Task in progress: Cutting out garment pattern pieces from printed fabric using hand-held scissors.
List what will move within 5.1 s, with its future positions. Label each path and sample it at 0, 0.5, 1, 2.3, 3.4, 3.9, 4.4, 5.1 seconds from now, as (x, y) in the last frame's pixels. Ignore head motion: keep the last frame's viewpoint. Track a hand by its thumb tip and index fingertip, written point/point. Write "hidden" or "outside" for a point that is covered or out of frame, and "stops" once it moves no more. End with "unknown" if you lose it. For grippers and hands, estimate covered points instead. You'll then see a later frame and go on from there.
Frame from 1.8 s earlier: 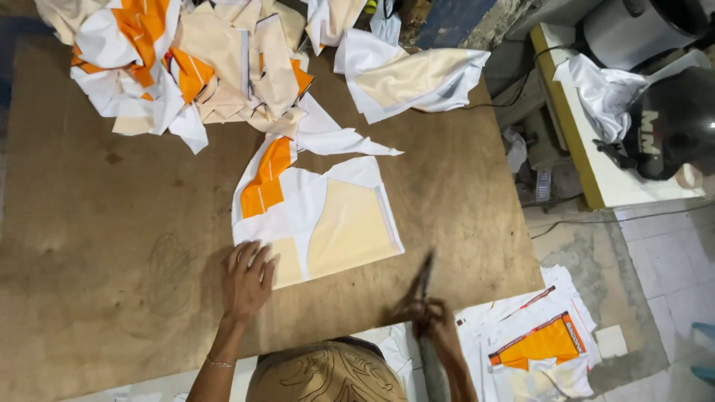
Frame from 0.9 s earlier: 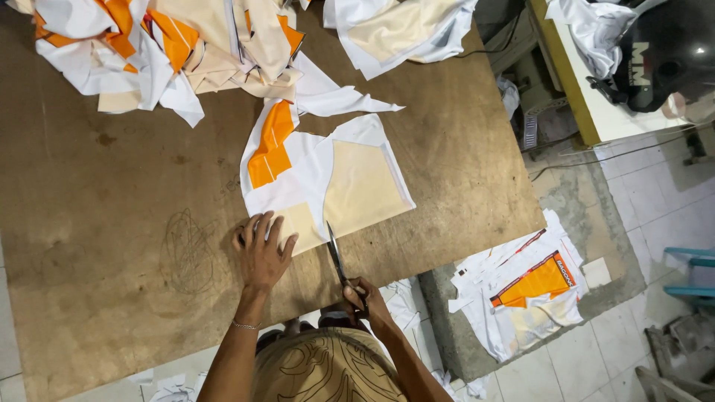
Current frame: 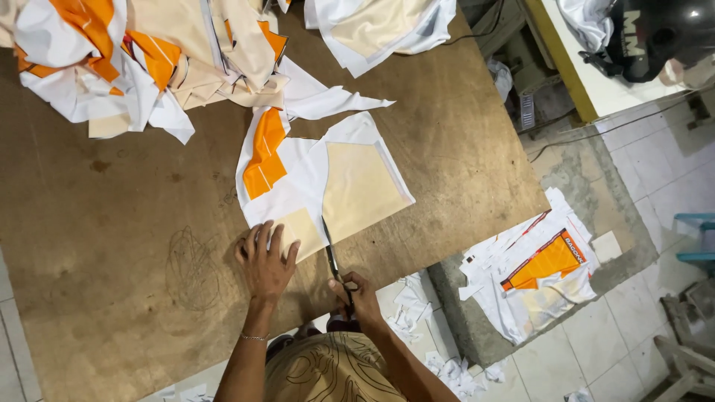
black-handled tailor scissors: (335, 266) (321, 251) (321, 228) (336, 166) (441, 248) (432, 239) (421, 224) (407, 205)
cream cut-out pattern piece: hidden hidden hidden (364, 167) (361, 192) (346, 199) stops
left hand: (297, 241)/(280, 226) (297, 240)/(280, 225) (299, 241)/(281, 226) (296, 240)/(278, 223) (392, 229)/(383, 216) (388, 225)/(383, 210) (403, 214)/(378, 178) (402, 214)/(372, 182)
right hand: (330, 282)/(335, 290) (314, 260)/(313, 274) (316, 229)/(314, 251) (331, 171)/(341, 187) (440, 264)/(438, 257) (430, 258)/(431, 248) (419, 244)/(424, 237) (418, 224)/(416, 220)

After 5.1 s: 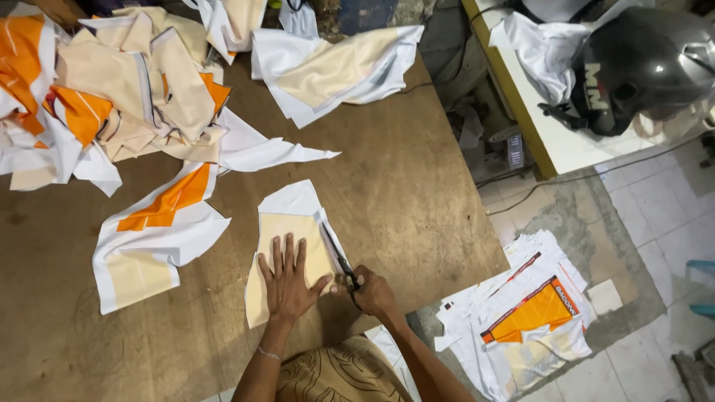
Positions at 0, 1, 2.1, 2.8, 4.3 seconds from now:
black-handled tailor scissors: (343, 264) (362, 212) (332, 216) (304, 220) (362, 249)
white fabric with orange strip: (165, 221) (165, 221) (165, 221) (165, 221) (209, 255)
white fabric edge offcut: (295, 199) (295, 199) (295, 199) (295, 199) (495, 235)
left hand: (331, 276)/(303, 240) (329, 260)/(302, 245) (335, 267)/(309, 258) (337, 262)/(309, 256) (239, 336)/(218, 307)
right hand: (351, 286)/(352, 280) (387, 235)/(372, 202) (346, 237)/(343, 215) (318, 241)/(331, 217) (371, 256)/(366, 248)

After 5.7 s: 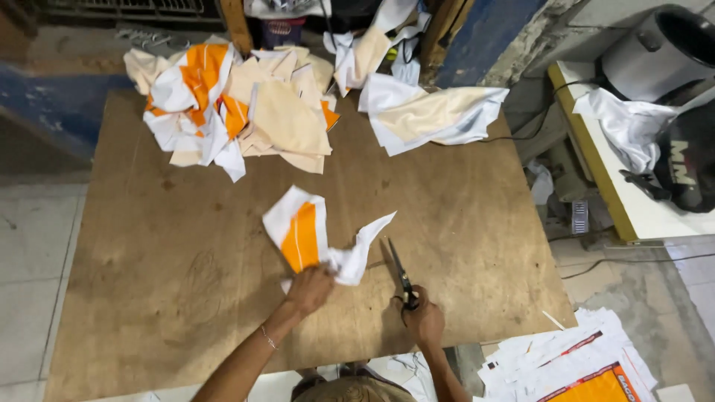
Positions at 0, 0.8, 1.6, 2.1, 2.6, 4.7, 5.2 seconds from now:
black-handled tailor scissors: (403, 279) (408, 281) (446, 259) stops
white fabric with orange strip: (313, 240) (378, 60) stops
white fabric sheet with orange panels: (195, 106) (194, 98) (265, 259) (263, 242) (244, 265) hidden hidden
left hand: (324, 281)/(331, 276) (265, 140)/(253, 137) (247, 237)/(259, 215) (125, 232)/(126, 228) (246, 294)/(221, 282) (329, 161)/(331, 153) (456, 313)/(500, 359)
right hand: (397, 299)/(411, 289) (401, 298)/(425, 292) (349, 272)/(348, 261) (410, 257)/(407, 255) (365, 290)/(359, 284) (405, 188)/(398, 206) (319, 167)/(318, 159)

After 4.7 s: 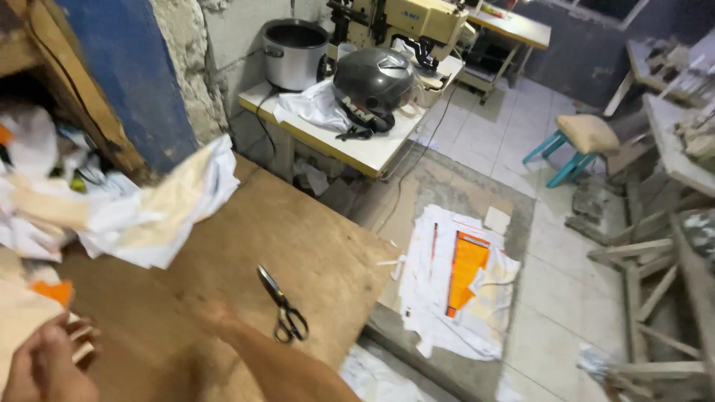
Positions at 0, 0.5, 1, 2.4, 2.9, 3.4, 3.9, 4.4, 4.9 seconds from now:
white fabric sheet with orange panels: hidden hidden hidden (150, 317) (178, 326) (175, 324) (181, 327) (188, 370) (179, 373)
left hand: (91, 333)/(92, 321) (287, 361)/(340, 360) unknown
right hand: (184, 288)/(193, 307) (65, 364)/(64, 353) outside (209, 358)/(195, 330) (275, 331)/(281, 325) (260, 334)/(261, 330) (296, 357)/(301, 344) outside/(335, 390) (322, 379)/(318, 371)

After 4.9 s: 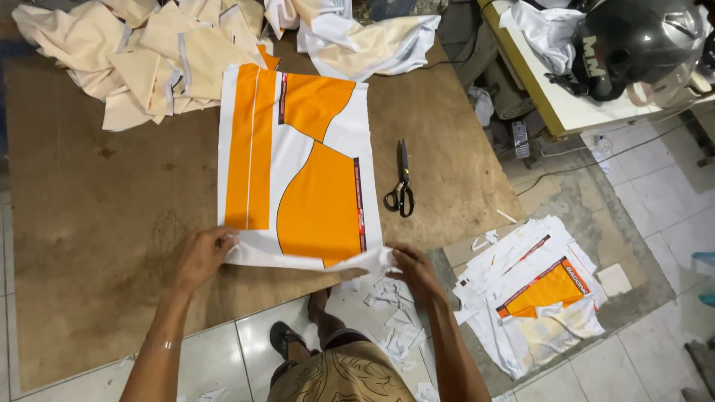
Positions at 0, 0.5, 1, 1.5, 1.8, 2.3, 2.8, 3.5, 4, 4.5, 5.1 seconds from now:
white fabric sheet with orange panels: (298, 168) (296, 157) (299, 150) (301, 152) (298, 146) (299, 150) (299, 154) (299, 156) (298, 148) stops
left hand: (231, 243)/(237, 233) (238, 174)/(237, 170) (244, 151)/(238, 144) (240, 141)/(233, 135) (227, 190)/(203, 198) (236, 202)/(218, 204) (237, 213)/(216, 213) (231, 216)/(213, 217) (347, 209)/(344, 196) (303, 209)/(300, 193) (274, 201)/(259, 192)
right hand: (389, 250)/(385, 246) (374, 164)/(372, 164) (368, 118)/(381, 116) (361, 111)/(365, 111) (371, 193)/(382, 203) (372, 204)/(384, 205) (378, 217)/(382, 212) (376, 219)/(382, 213) (394, 188)/(399, 185) (373, 216)/(378, 226) (397, 199)/(408, 189)

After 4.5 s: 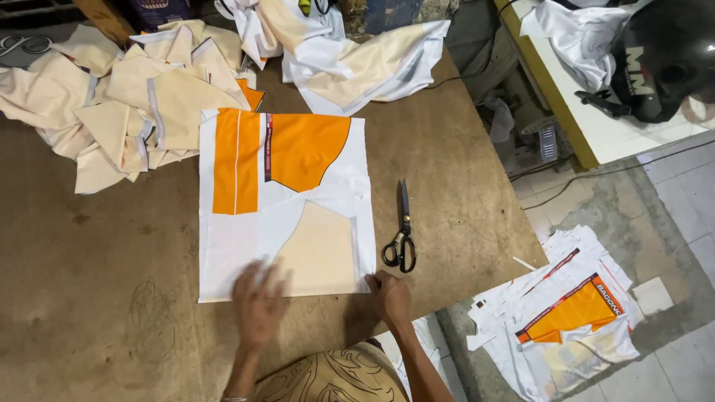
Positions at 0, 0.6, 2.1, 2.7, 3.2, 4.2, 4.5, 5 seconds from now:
black-handled tailor scissors: (403, 230) (405, 227) (232, 341) (233, 310) (237, 288) (270, 245) (273, 243) (314, 268)
left hand: (285, 284)/(282, 265) (255, 271)/(241, 257) (232, 290)/(229, 258) (233, 289)/(229, 258) (228, 291)/(228, 257) (235, 286)/(228, 257) (234, 288)/(229, 257) (246, 284)/(239, 256)
right hand: (368, 277)/(375, 286) (396, 256)/(408, 243) (224, 355)/(238, 363) (219, 316)/(228, 331) (227, 293)/(230, 308) (268, 247)/(269, 271) (270, 243)/(276, 267) (323, 281)/(313, 289)

